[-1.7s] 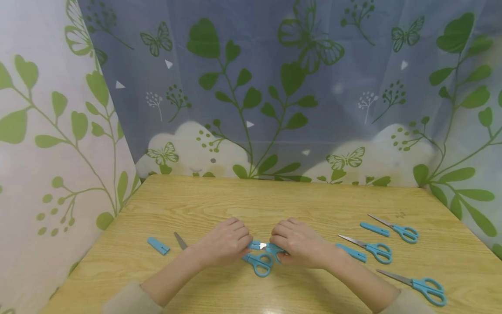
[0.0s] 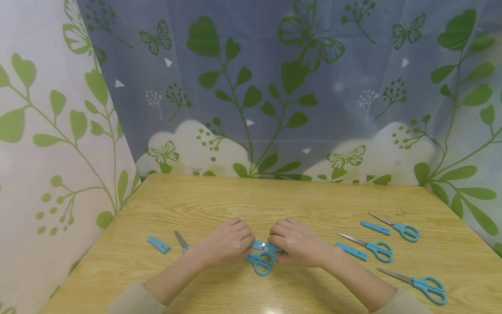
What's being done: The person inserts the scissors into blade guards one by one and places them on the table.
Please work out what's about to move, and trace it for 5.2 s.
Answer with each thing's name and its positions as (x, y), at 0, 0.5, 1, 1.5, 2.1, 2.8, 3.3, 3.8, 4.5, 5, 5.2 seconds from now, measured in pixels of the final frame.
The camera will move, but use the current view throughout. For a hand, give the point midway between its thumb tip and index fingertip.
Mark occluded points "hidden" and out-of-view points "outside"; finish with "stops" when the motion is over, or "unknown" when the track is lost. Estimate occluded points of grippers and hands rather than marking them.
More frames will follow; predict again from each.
blue-handled scissors: (268, 248) (268, 248) (268, 249) (256, 241) (236, 233) (217, 225) (213, 224) (211, 225) (207, 224) (216, 226) (216, 226)
blue blade guard: (256, 245) (256, 246) (256, 247) (244, 240) (223, 231) (204, 222) (201, 220) (200, 222) stops
blue-handled scissors: (184, 246) (184, 246) (184, 246) (184, 246) (184, 246) (184, 246) (184, 246) (184, 246) (184, 246) (184, 246) (182, 258)
left hand: (252, 240) (253, 241) (252, 241) (241, 236) (222, 227) (203, 219) (199, 215) (197, 216) (179, 216) (165, 227) (164, 233)
right hand: (273, 242) (272, 242) (270, 242) (260, 236) (243, 226) (225, 220) (220, 219) (220, 220) (211, 221) (195, 236) (195, 244)

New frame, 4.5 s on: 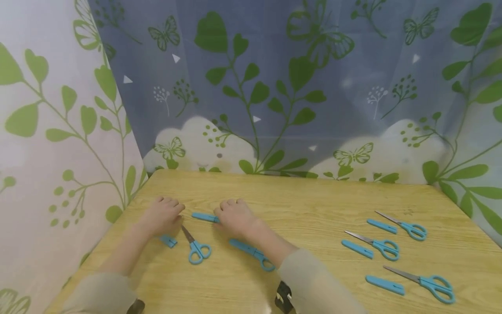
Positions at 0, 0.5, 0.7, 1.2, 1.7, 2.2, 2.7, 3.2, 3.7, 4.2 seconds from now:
blue-handled scissors: (216, 219) (227, 223) stops
blue-handled scissors: (194, 244) (194, 244) (196, 248) (197, 250) (201, 249) (201, 242) (207, 234) (221, 222) (238, 222) (255, 225)
blue blade guard: (167, 241) (167, 241) (171, 244) (173, 243) (176, 242) (178, 241) (182, 234) (191, 229) (201, 227) (216, 230)
left hand: (185, 212) (172, 223) (171, 228) (172, 234) (173, 233) (176, 231) (179, 228) (187, 223) (193, 220) (206, 219)
right hand: (218, 217) (201, 231) (201, 240) (199, 245) (205, 241) (205, 236) (212, 228) (225, 218) (238, 216) (254, 218)

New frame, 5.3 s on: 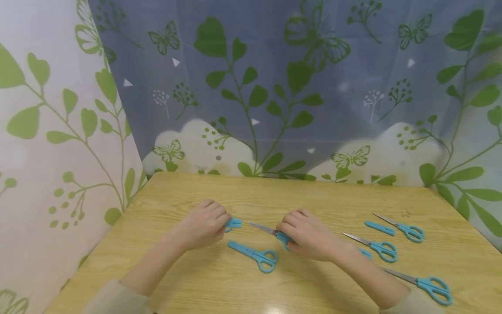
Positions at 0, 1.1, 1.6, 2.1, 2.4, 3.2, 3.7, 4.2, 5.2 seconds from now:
blue blade guard: (234, 223) (246, 230) (249, 233) (249, 233) (251, 235) (255, 237) stops
left hand: (227, 219) (240, 225) (242, 228) (243, 229) (246, 230) stops

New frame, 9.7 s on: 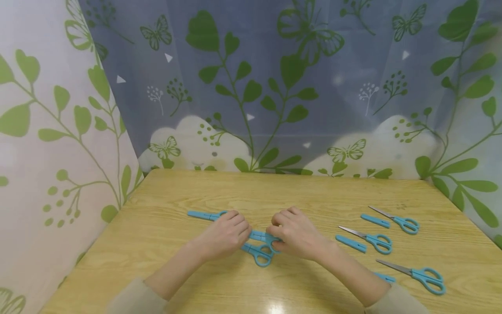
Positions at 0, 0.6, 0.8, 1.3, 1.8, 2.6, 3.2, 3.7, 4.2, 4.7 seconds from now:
blue-handled scissors: (267, 237) (257, 236) (246, 234) (220, 238) (205, 240) (198, 244) (204, 244) stops
blue blade guard: (255, 235) (244, 233) (234, 231) (210, 233) (195, 234) (189, 240) stops
left hand: (247, 227) (237, 226) (229, 226) (205, 227) (192, 229) (187, 235) (206, 225) (240, 219) (277, 223) (317, 240)
right hand: (270, 233) (259, 232) (250, 234) (228, 238) (214, 239) (209, 241) (220, 232) (258, 213) (308, 220) (363, 229)

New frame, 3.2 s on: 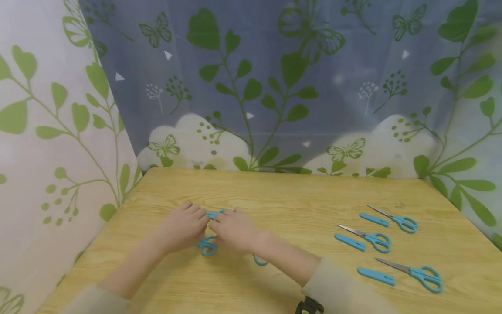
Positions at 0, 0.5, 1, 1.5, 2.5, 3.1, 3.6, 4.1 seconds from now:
blue-handled scissors: (412, 271) (412, 271) (412, 271) (412, 271) (416, 270) (416, 271) (420, 274) (422, 272)
blue blade guard: (376, 276) (376, 276) (376, 276) (376, 276) (376, 276) (398, 280) (394, 287) (391, 289)
left hand: (205, 223) (240, 218) (277, 222) (316, 239) (366, 267) (377, 277) (377, 280) (368, 280)
right hand: (220, 231) (258, 212) (308, 218) (362, 227) (417, 263) (413, 269) stops

